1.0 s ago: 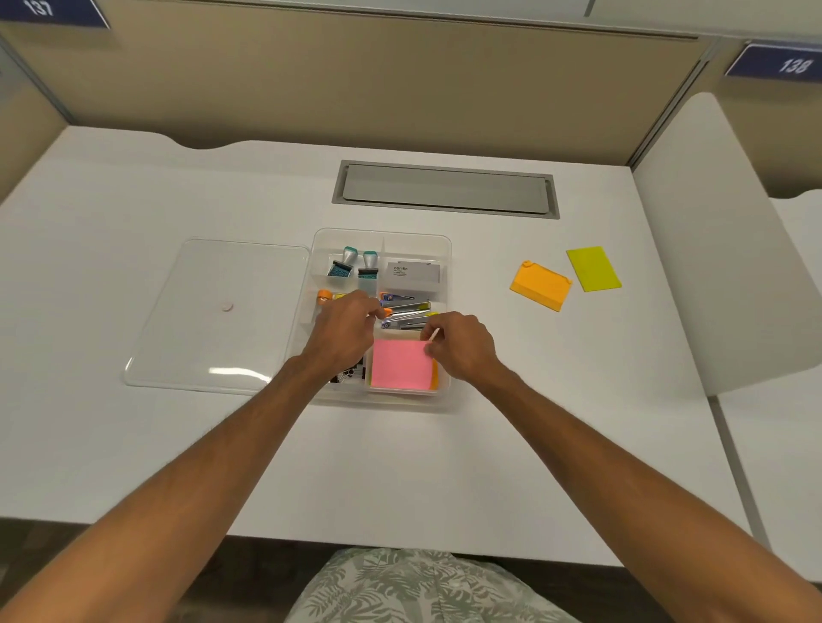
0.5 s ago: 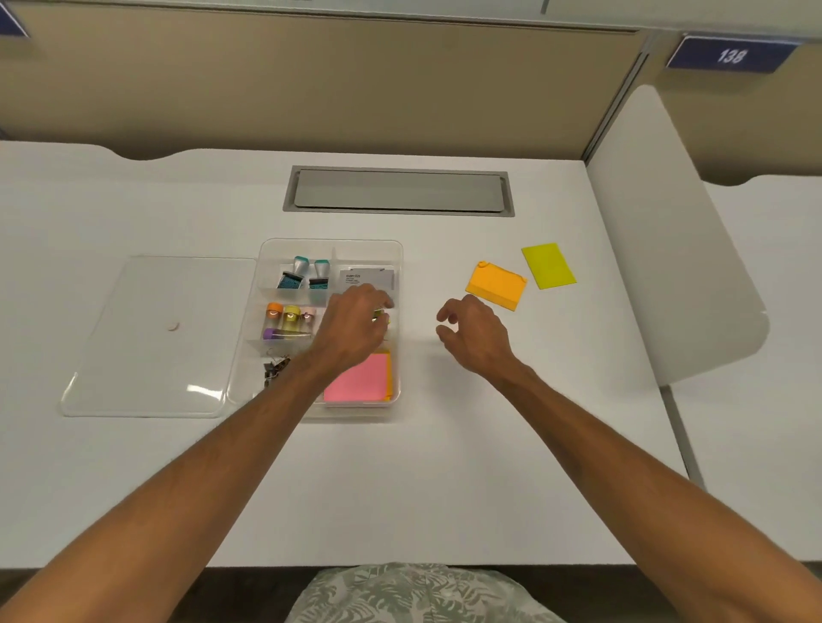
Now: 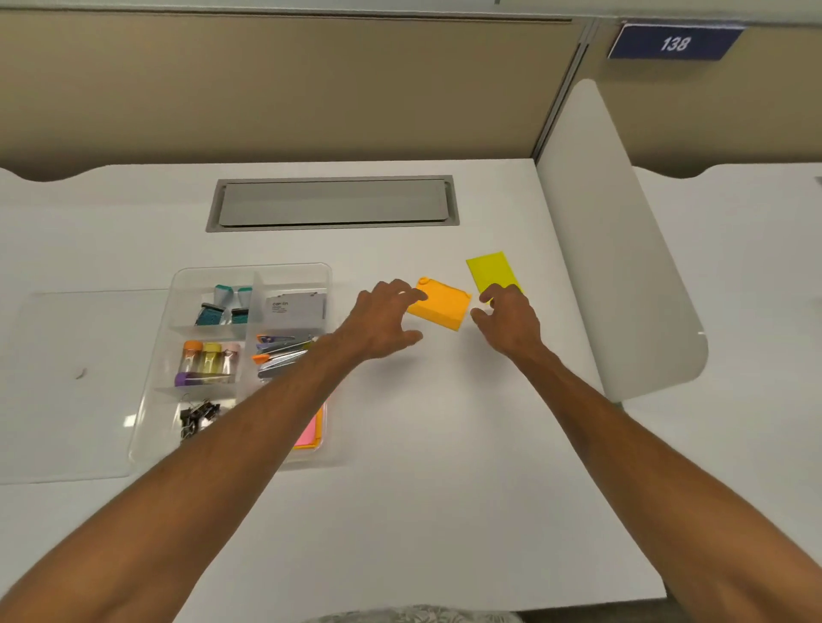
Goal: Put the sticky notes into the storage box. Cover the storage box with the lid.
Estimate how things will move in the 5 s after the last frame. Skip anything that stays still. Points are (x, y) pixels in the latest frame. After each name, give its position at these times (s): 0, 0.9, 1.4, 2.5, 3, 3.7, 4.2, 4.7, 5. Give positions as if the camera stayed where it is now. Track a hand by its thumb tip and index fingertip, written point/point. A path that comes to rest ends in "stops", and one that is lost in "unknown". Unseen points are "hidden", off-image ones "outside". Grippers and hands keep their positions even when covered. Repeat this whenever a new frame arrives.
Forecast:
orange sticky note pad: (441, 303) (447, 303) (405, 301) (284, 423) (276, 437) hidden hidden hidden hidden
yellow sticky note pad: (493, 274) (491, 267) (476, 277) (313, 354) (278, 401) (275, 419) stops
left hand: (420, 332)/(422, 292) (436, 316)/(440, 275) (387, 290)/(397, 284) (289, 408)/(291, 388) (202, 372)/(208, 362) (193, 395)/(194, 378) (133, 393)/(132, 376) outside outside
right hand: (473, 311)/(483, 303) (478, 293)/(523, 263) (484, 290)/(491, 277) (335, 330)/(332, 340) (292, 374)/(290, 372) (299, 396)/(287, 381) (215, 384)/(214, 377) (60, 421)/(85, 406) (77, 426)/(105, 410)

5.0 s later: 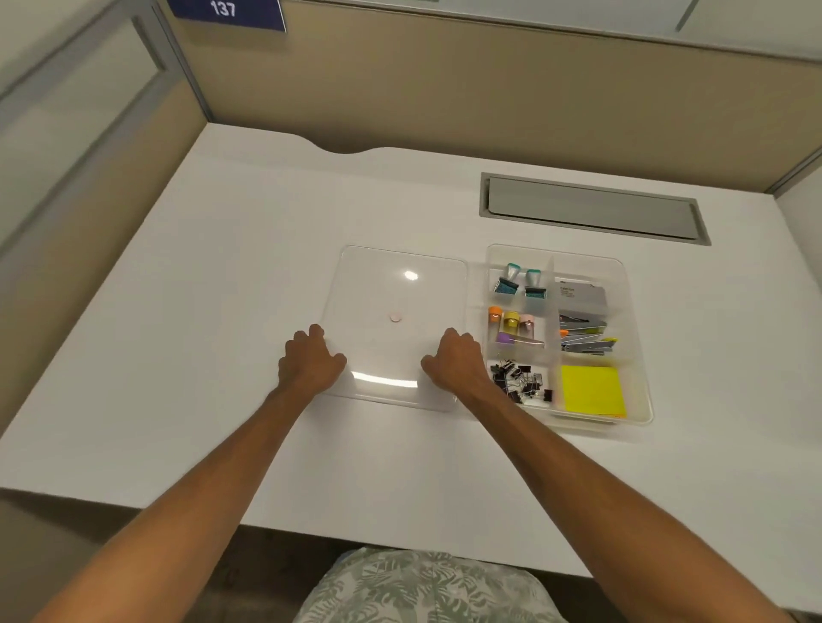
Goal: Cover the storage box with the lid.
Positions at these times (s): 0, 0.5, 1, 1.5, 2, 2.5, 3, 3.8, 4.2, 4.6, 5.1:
clear plastic lid: (394, 322) (392, 307) (451, 255) (573, 233) (564, 305) (551, 327) (549, 327) (542, 334) (537, 340) (540, 337) (554, 328)
left hand: (339, 355)/(317, 335) (331, 302)/(328, 297) (455, 248)/(443, 238) (636, 257)/(624, 249) (502, 332)/(482, 320) (485, 341)/(486, 329) (488, 336)/(480, 325) (502, 248)/(497, 255) (498, 244)/(482, 258) (499, 241)/(494, 257) (497, 379)/(485, 369)
right hand: (432, 361)/(444, 353) (431, 350)/(442, 346) (477, 242)/(464, 252) (640, 240)/(619, 244) (671, 317)/(648, 312) (652, 345)/(644, 337) (640, 347)/(639, 349) (633, 262)/(624, 273) (621, 254)/(613, 272) (625, 253)/(619, 274) (641, 397)/(637, 386)

